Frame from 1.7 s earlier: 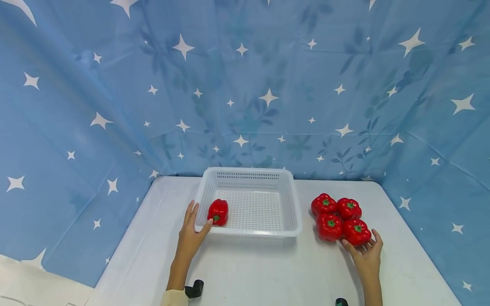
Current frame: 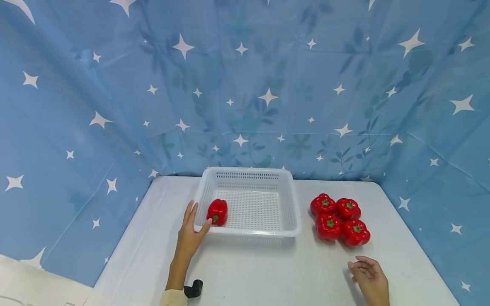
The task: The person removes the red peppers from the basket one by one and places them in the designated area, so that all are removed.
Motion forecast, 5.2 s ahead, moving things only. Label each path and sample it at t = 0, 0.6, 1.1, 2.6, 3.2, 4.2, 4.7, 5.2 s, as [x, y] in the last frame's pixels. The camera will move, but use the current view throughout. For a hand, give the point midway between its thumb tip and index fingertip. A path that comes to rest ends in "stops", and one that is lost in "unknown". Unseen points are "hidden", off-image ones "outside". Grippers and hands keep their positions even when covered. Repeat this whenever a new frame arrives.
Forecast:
right hand: [358, 261] [295, 249] [278, 222] [238, 203] [229, 198] [223, 208] [220, 209] [217, 209]

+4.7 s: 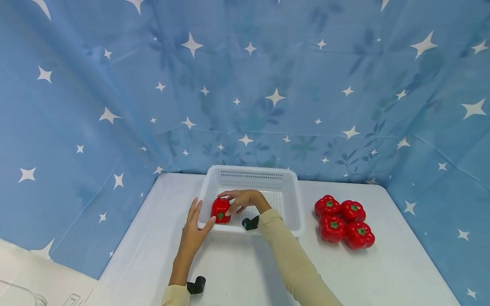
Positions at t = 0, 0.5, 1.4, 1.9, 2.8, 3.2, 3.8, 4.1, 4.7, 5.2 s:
red bell pepper: [221, 211] [222, 211] [222, 208] [222, 204] [237, 196] [243, 187] [252, 186] [255, 186] [267, 184] [280, 191]
right hand: [224, 207] [221, 207] [225, 204] [226, 198] [239, 190] [247, 181] [252, 183] [255, 182] [271, 183] [287, 191]

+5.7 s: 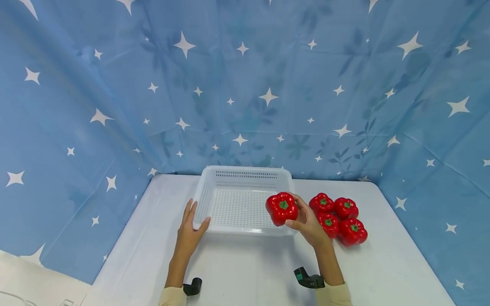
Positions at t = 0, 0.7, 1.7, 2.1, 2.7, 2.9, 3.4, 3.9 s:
red bell pepper: [282, 208] [295, 227] [331, 256] [337, 254] stops
right hand: [288, 209] [301, 228] [337, 254] [345, 254] [347, 252] [346, 252] [350, 261] unknown

